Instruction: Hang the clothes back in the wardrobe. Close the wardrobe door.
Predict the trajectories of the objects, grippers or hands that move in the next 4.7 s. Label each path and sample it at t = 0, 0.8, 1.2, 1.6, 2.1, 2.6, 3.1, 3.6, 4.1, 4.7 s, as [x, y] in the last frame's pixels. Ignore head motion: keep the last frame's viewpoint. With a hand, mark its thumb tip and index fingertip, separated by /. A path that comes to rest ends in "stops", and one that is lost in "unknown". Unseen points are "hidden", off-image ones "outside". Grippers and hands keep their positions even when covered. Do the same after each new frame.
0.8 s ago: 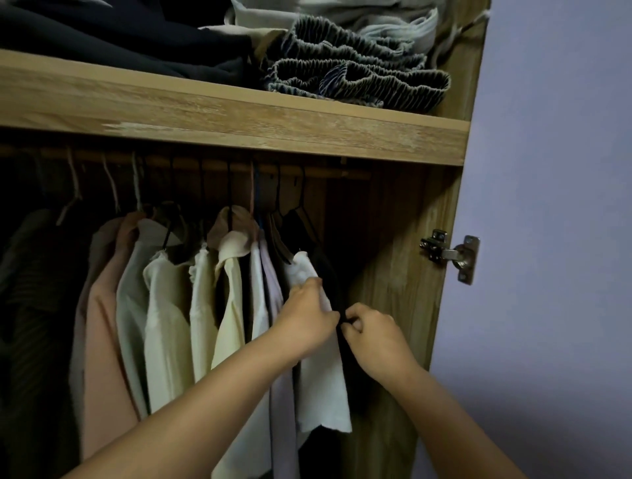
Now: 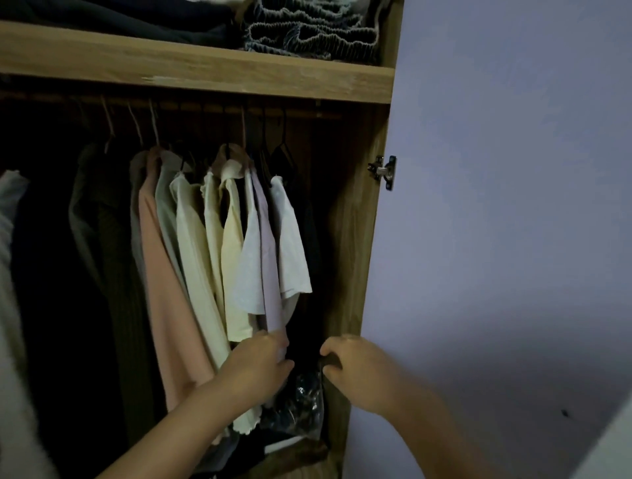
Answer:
right lavender wardrobe door: [499, 237] [499, 237] [506, 279] [512, 295] [454, 298] [292, 261] [255, 234] [242, 221] [223, 241] outside
left hand: [294, 349]/[292, 330] [422, 473]/[418, 445] [475, 473]/[461, 440] outside/[378, 464] outside outside outside/[83, 463] [61, 456]/[54, 435] outside/[46, 464] outside
right hand: [321, 353]/[314, 335] outside [542, 470]/[555, 411] [510, 449]/[528, 417] outside/[405, 464] [237, 435]/[263, 404] [200, 368]/[214, 354] [210, 329]/[216, 310] [204, 343]/[217, 329] outside

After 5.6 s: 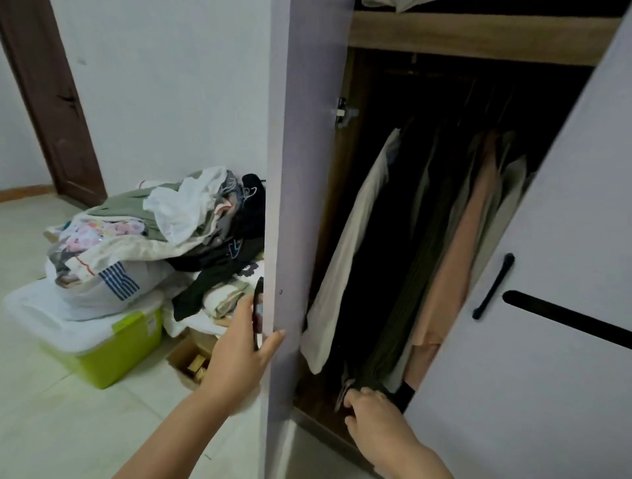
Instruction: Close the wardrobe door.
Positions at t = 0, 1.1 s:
left lavender wardrobe door: [296, 222] [429, 207]
left hand: [286, 327]/[271, 296] [461, 301]/[449, 300]
right hand: [342, 406]/[339, 395] [534, 357]/[518, 347]

